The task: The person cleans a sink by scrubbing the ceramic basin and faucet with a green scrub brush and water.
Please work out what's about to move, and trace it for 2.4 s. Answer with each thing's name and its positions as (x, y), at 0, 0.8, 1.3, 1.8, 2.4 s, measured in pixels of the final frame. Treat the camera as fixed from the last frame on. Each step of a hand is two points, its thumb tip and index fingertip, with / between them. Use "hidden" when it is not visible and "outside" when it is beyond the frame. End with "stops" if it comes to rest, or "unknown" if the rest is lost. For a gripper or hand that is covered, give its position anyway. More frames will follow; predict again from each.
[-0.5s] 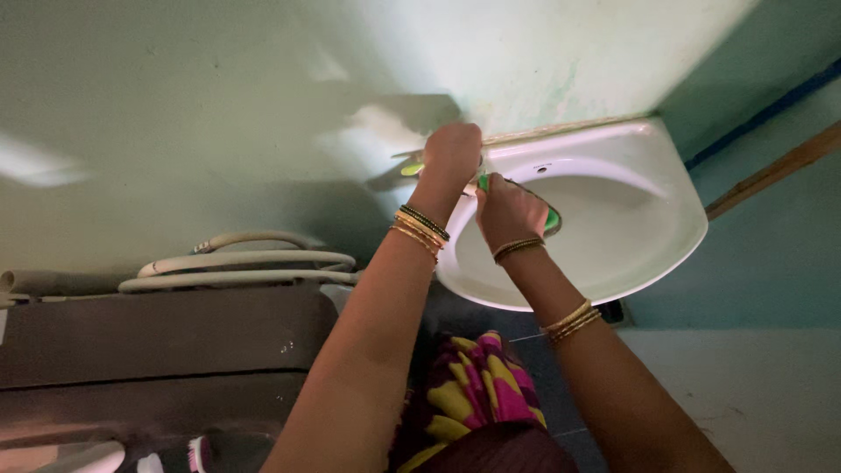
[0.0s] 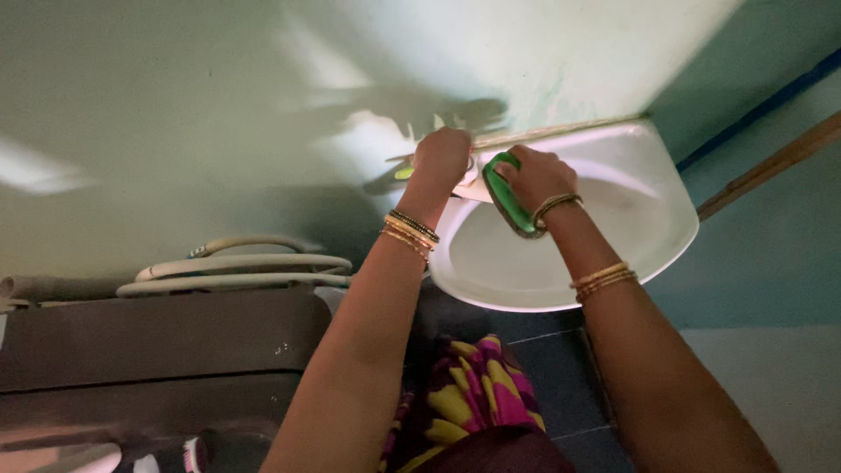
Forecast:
green scrub brush: (511, 196) (519, 215) (530, 209) (520, 247) (565, 202)
left hand: (459, 163)/(463, 156) (459, 143)/(460, 145) (457, 145)/(458, 148) (454, 147)/(456, 149) (455, 152)/(457, 151)
right hand: (504, 164)/(514, 159) (542, 202)/(546, 212) (539, 176)/(541, 180) (517, 222)/(512, 223) (571, 179)/(568, 181)

